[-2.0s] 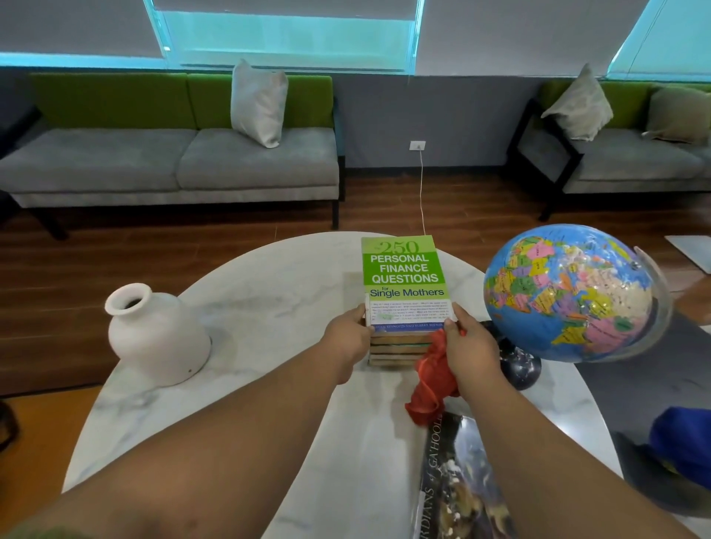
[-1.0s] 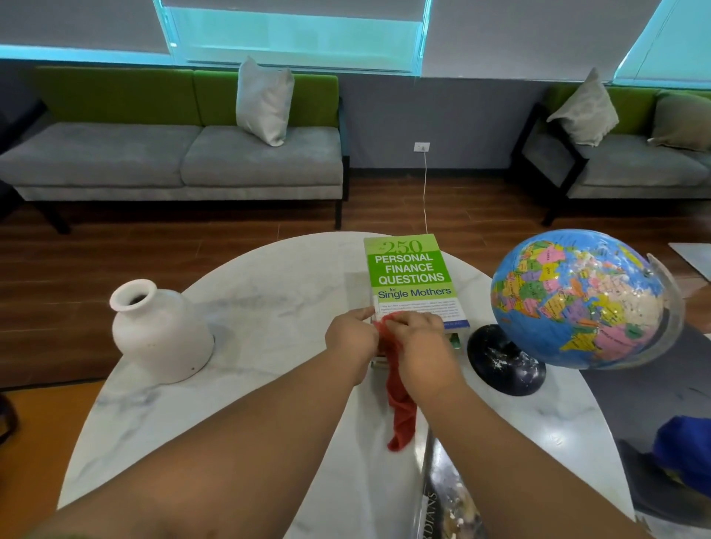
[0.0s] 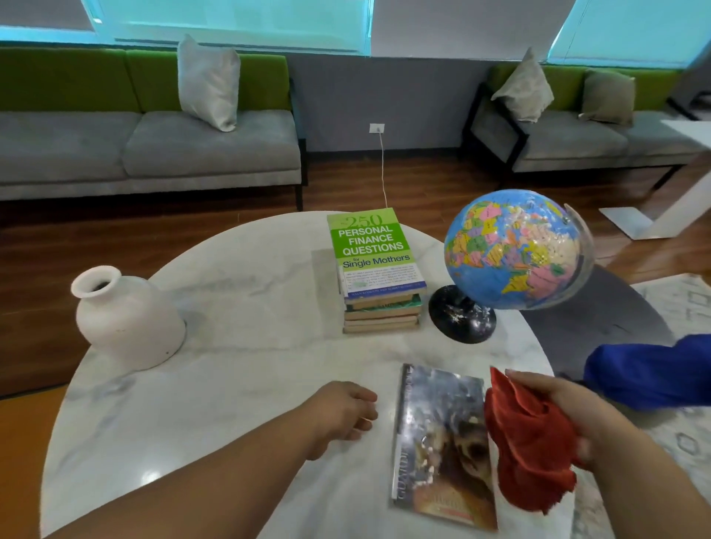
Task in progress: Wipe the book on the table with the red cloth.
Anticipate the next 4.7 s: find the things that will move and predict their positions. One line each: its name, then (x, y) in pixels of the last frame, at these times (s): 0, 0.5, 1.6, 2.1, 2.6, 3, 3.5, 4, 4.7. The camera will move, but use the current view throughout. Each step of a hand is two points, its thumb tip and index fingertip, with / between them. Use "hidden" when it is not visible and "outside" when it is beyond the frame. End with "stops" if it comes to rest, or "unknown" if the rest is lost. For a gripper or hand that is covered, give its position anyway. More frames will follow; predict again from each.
red cloth: (529, 442) (478, 491) (351, 486) (353, 483) (356, 484) (351, 485) (349, 488) (350, 484) (343, 480)
dark paperback with owl cover: (444, 445) (403, 439) (247, 460) (241, 464) (251, 462) stops
left hand: (371, 411)/(374, 403) (355, 444)/(364, 443) (238, 511)/(237, 429) (251, 497)/(245, 427) (243, 500)/(238, 418) (243, 496)/(236, 416) stops
right hand: (502, 384)/(497, 403) (467, 451)/(450, 446) (332, 408)/(324, 370) (310, 403)/(295, 383) (293, 417)/(267, 395) (302, 409)/(274, 381) (307, 422)/(282, 390) (296, 405)/(265, 381) (282, 427)/(238, 404)

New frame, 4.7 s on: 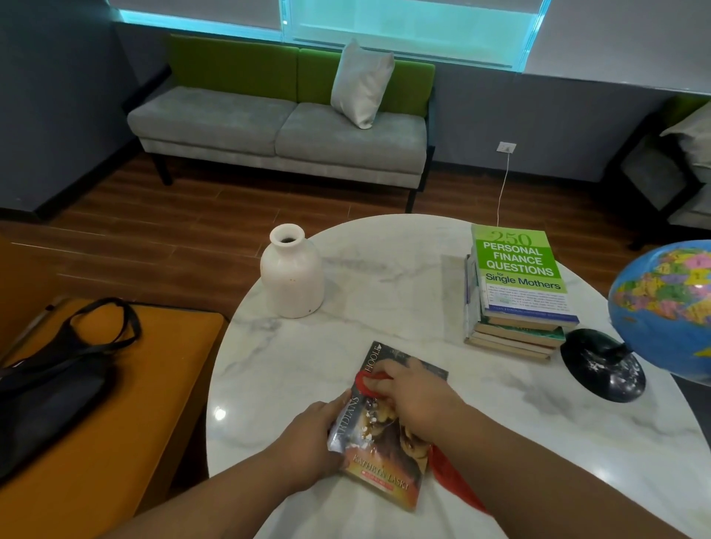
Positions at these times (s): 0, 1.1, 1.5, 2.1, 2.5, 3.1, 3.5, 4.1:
red cloth: (451, 480) (445, 463) (380, 396) (384, 399) (392, 404) (462, 428) (385, 420) (388, 433)
right hand: (399, 408)/(363, 373) (416, 381)/(398, 343) (402, 430)/(376, 381) (407, 427)/(379, 386) (408, 435)/(384, 392) (389, 443)/(362, 405) (400, 439)/(377, 406) (374, 450)/(375, 431)

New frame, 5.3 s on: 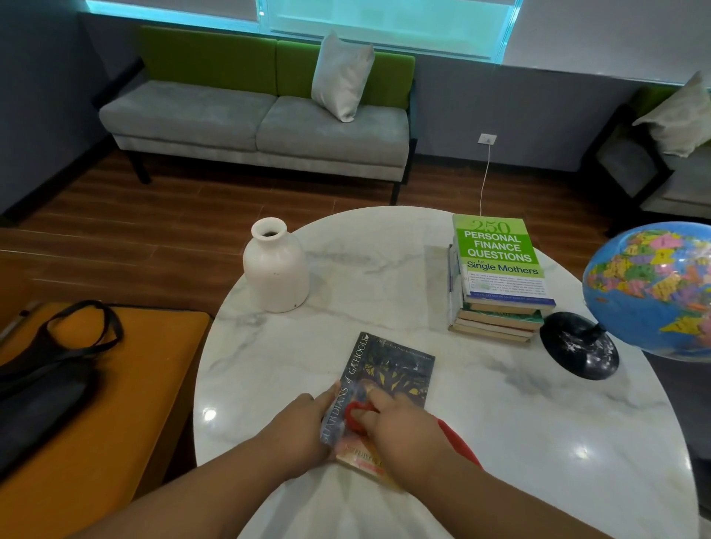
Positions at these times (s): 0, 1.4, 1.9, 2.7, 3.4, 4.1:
red cloth: (457, 442) (447, 434) (396, 424) (461, 484) (445, 473) (435, 471)
left hand: (348, 433)/(351, 369) (336, 437)/(344, 368) (337, 445)/(345, 371) (341, 444)/(346, 372) (332, 447)/(340, 381) (322, 440)/(324, 415)
right hand: (375, 435)/(346, 409) (373, 457)/(343, 435) (411, 445)/(378, 419) (409, 412)/(378, 384) (397, 394)/(369, 340) (385, 402)/(361, 342)

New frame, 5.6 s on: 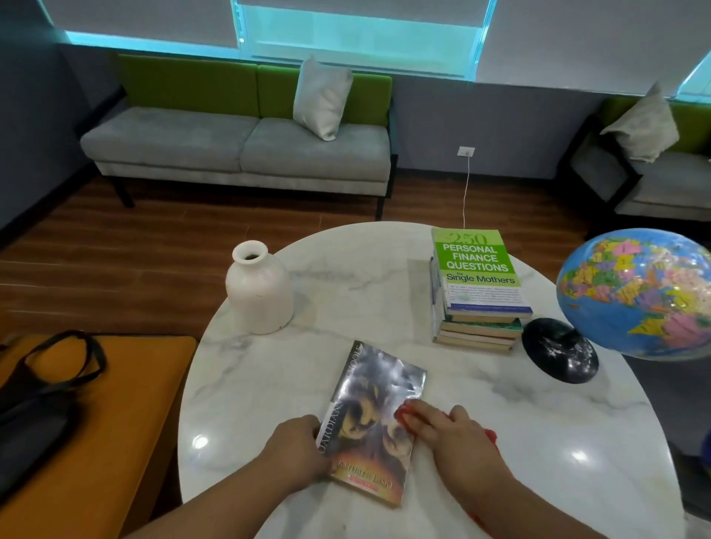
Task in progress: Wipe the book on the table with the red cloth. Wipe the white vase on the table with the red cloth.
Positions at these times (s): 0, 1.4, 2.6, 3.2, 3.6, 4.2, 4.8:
red cloth: (407, 417) (424, 477) (454, 444) (427, 414) (510, 341) (496, 349) (493, 363)
dark paperback with owl cover: (371, 422) (370, 414) (385, 382) (437, 276) (481, 258) (481, 267) (482, 272)
left hand: (342, 454)/(323, 443) (317, 497)/(340, 469) (318, 433)/(341, 397) (389, 309)/(399, 293) (448, 283)/(450, 276) (451, 291)/(451, 283) (447, 294)/(447, 288)
right hand: (431, 441)/(395, 406) (395, 409)/(377, 380) (459, 366)/(459, 380) (466, 346)/(465, 324) (526, 287)/(524, 272) (522, 302)/(522, 297) (520, 317)/(518, 303)

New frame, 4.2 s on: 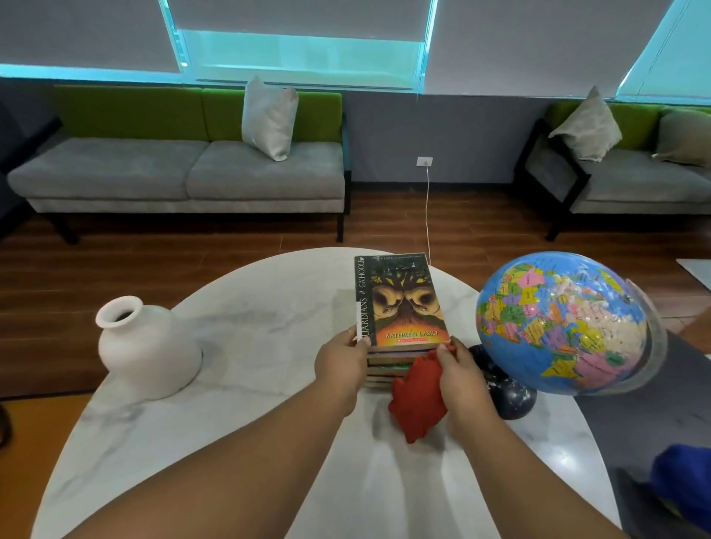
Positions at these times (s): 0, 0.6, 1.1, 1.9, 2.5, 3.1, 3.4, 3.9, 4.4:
red cloth: (419, 397) (414, 416) (377, 461) outside (323, 509) (268, 512) (283, 505) (266, 515) (246, 515)
white ceramic vase: (150, 349) (150, 349) (150, 349) (140, 373) (218, 439) (210, 464) (212, 464) (205, 474) (204, 477)
left hand: (364, 336)/(367, 325) (360, 339)/(364, 331) (185, 297)/(179, 269) (138, 323)/(110, 340) (145, 415)/(145, 418) (131, 486)/(136, 483) (122, 497)/(132, 479) (129, 504)/(132, 490) (140, 493)/(138, 475)
right hand: (441, 342)/(447, 333) (440, 359)/(439, 342) (391, 394)/(398, 397) (335, 473)/(334, 479) (342, 459)/(336, 433) (264, 453)/(250, 423) (290, 440)/(285, 409) (262, 467)/(250, 432) (240, 486)/(223, 449)

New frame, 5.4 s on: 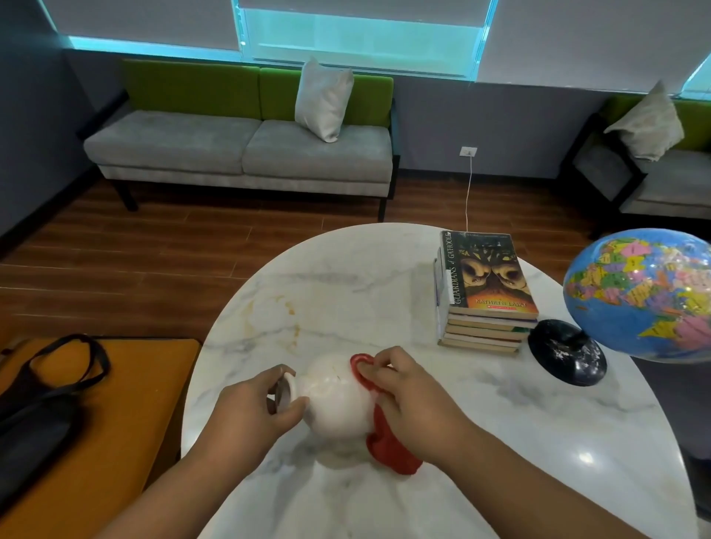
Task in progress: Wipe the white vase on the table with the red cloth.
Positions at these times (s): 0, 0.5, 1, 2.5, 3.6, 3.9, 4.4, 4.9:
red cloth: (387, 436) (385, 447) (403, 440) (393, 439) (417, 429) (387, 433) (408, 426) (390, 436)
white ceramic vase: (333, 396) (334, 397) (350, 395) (348, 406) (352, 397) (337, 401) (340, 394) (337, 390)
left hand: (306, 393)/(297, 369) (306, 395)/(297, 368) (320, 392)/(310, 365) (337, 391)/(325, 361) (311, 401)/(305, 373) (306, 406)/(301, 381) (287, 406)/(285, 389) (292, 393)/(283, 378)
right hand: (375, 386)/(355, 368) (379, 389)/(356, 357) (406, 378)/(388, 351) (366, 394)/(339, 389) (415, 382)/(394, 362) (379, 400)/(349, 382) (423, 383)/(413, 358) (382, 403)/(366, 366)

